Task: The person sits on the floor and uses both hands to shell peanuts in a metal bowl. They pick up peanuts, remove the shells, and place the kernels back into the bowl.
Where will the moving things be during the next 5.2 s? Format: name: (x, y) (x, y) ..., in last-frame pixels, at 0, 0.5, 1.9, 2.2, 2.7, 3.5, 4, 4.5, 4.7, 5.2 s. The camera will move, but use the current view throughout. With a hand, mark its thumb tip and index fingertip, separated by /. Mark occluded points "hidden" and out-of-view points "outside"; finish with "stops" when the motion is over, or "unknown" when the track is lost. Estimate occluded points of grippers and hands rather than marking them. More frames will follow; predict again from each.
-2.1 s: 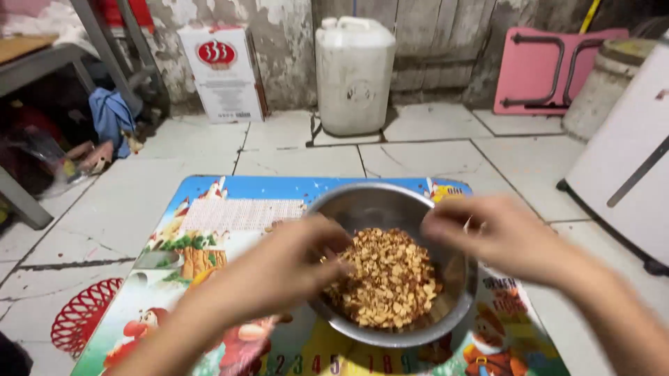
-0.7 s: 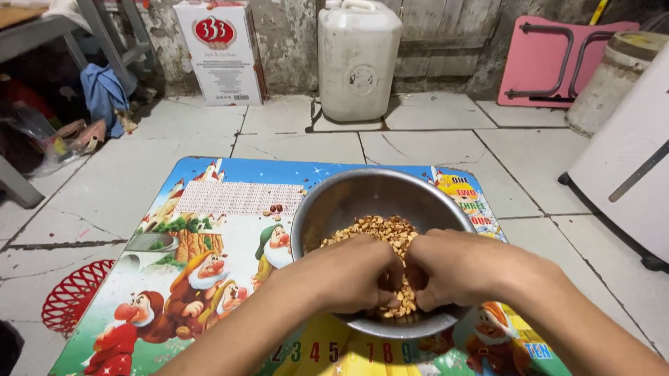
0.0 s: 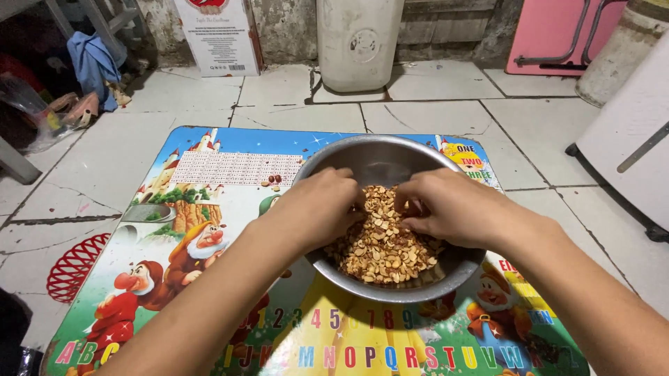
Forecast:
left hand: (359, 216)/(355, 209) (364, 199)/(351, 211) (367, 191)/(369, 204) (366, 188)/(370, 203) (365, 193)/(370, 204) (375, 216)/(371, 212) (373, 213)/(368, 209) (369, 193)/(386, 183) (368, 196)/(385, 190) (392, 178)/(392, 197)
right hand: (406, 219)/(402, 211) (393, 208)/(395, 205) (400, 193)/(397, 192) (399, 188)/(394, 192) (395, 217)/(395, 214) (397, 211)/(400, 212) (399, 191)/(391, 189) (397, 202)/(398, 202) (400, 200)/(398, 201) (397, 191)/(397, 199)

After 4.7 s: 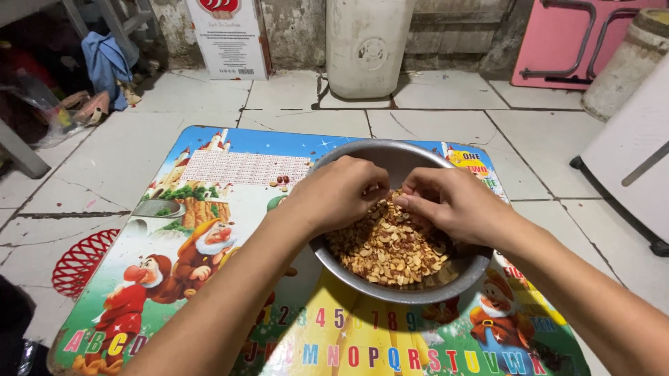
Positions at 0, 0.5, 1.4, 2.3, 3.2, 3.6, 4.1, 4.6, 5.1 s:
left hand: (375, 196)/(391, 191) (399, 178)/(398, 196) (392, 189)/(399, 196) (393, 168)/(413, 157) (365, 178)/(368, 174) (362, 211)/(358, 210) (365, 211)/(357, 215) (365, 218)/(356, 224) (367, 208)/(363, 214)
right hand: (405, 200)/(404, 202) (403, 192)/(403, 200) (401, 202)/(392, 203) (399, 186)/(391, 193) (404, 209)/(399, 213) (400, 221)/(395, 220) (407, 227)/(405, 225) (407, 217)/(410, 221) (404, 211)/(403, 213)

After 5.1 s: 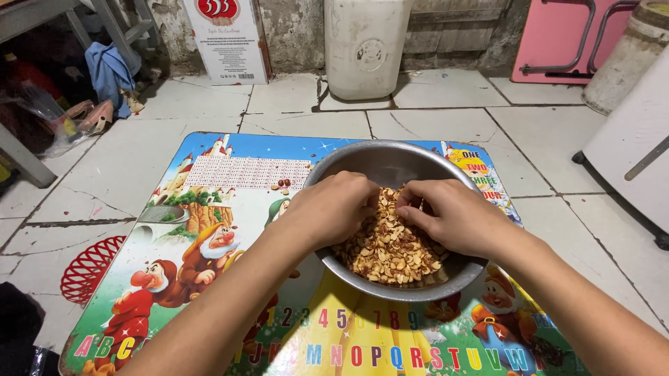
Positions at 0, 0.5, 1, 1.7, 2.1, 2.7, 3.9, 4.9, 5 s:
left hand: (367, 210)/(363, 216) (370, 197)/(374, 201) (365, 196)/(371, 202) (370, 220)/(364, 223) (371, 220)/(365, 222) (381, 222)/(382, 213) unknown
right hand: (403, 211)/(403, 214) (398, 206)/(398, 202) (396, 214)/(398, 209) (404, 230)/(405, 229) (395, 233)/(413, 233) (402, 215)/(403, 219) (400, 199)/(415, 217) (396, 216)/(398, 220) (394, 223)/(394, 222)

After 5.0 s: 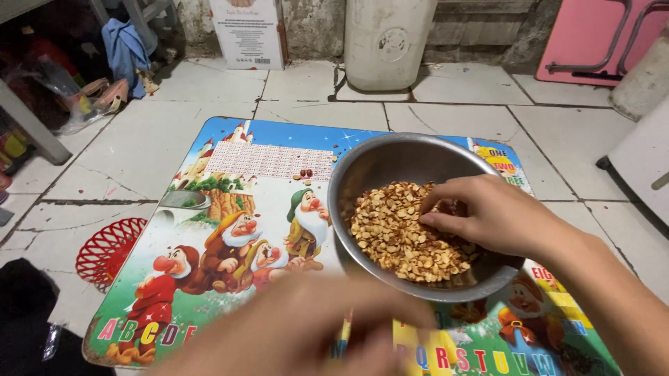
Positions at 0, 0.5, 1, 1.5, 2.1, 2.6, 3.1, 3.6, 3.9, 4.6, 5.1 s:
roasted peanuts with reddish skins: (406, 231) (413, 237) stops
left hand: (395, 337)/(423, 350) (389, 206)/(385, 200) (399, 193)/(394, 196) (400, 187)/(390, 199) (403, 192)/(400, 191) (406, 191)/(395, 202) (414, 185)/(398, 196) (414, 187)/(400, 198) (403, 187)/(392, 197) (400, 190)/(399, 193) (404, 190)/(403, 195)
right hand: (423, 221)/(422, 220) (429, 218)/(421, 208) (422, 214)/(433, 214) (424, 202)/(419, 203) (429, 206)/(427, 188) (429, 210)/(423, 195) (429, 204)/(423, 190) (429, 202)/(423, 194) (429, 201)/(423, 196) (428, 201)/(425, 204) (425, 201)/(429, 208)

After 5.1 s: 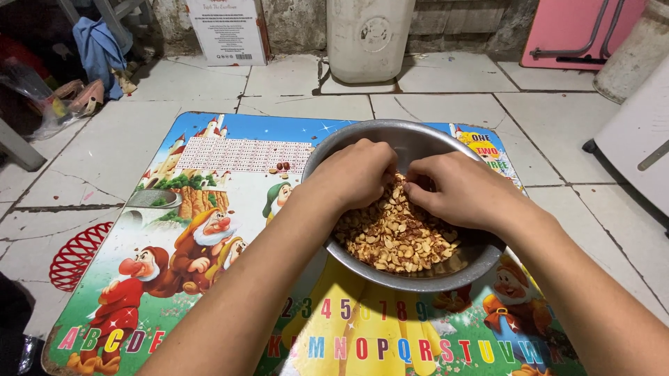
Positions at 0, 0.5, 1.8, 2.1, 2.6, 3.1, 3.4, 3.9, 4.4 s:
left hand: (384, 178)/(384, 183) (384, 179)/(379, 185) (370, 173)/(375, 181) (348, 173)/(387, 170) (360, 210)/(368, 208) (364, 182)/(358, 186) (372, 183)/(366, 186) (377, 192)/(373, 182) (373, 186)/(366, 189)
right hand: (405, 187)/(410, 195) (405, 188)/(411, 195) (418, 176)/(408, 172) (417, 199)/(410, 199) (408, 239)/(401, 224) (420, 193)/(409, 190) (423, 183)/(414, 179) (418, 188)/(412, 186) (408, 195)/(408, 187)

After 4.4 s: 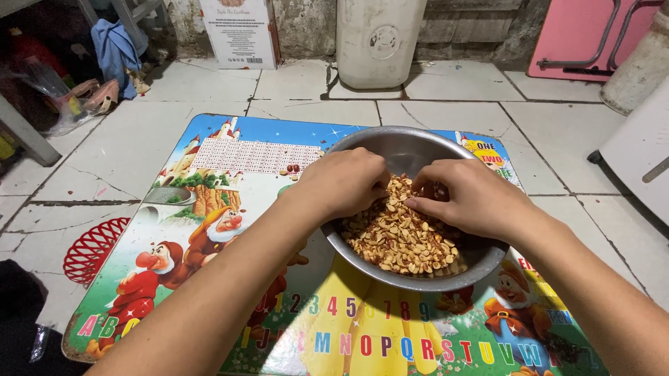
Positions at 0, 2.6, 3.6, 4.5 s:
right hand: (412, 199)/(412, 191) (424, 198)/(420, 196) (416, 185)/(412, 188) (418, 179)/(410, 178)

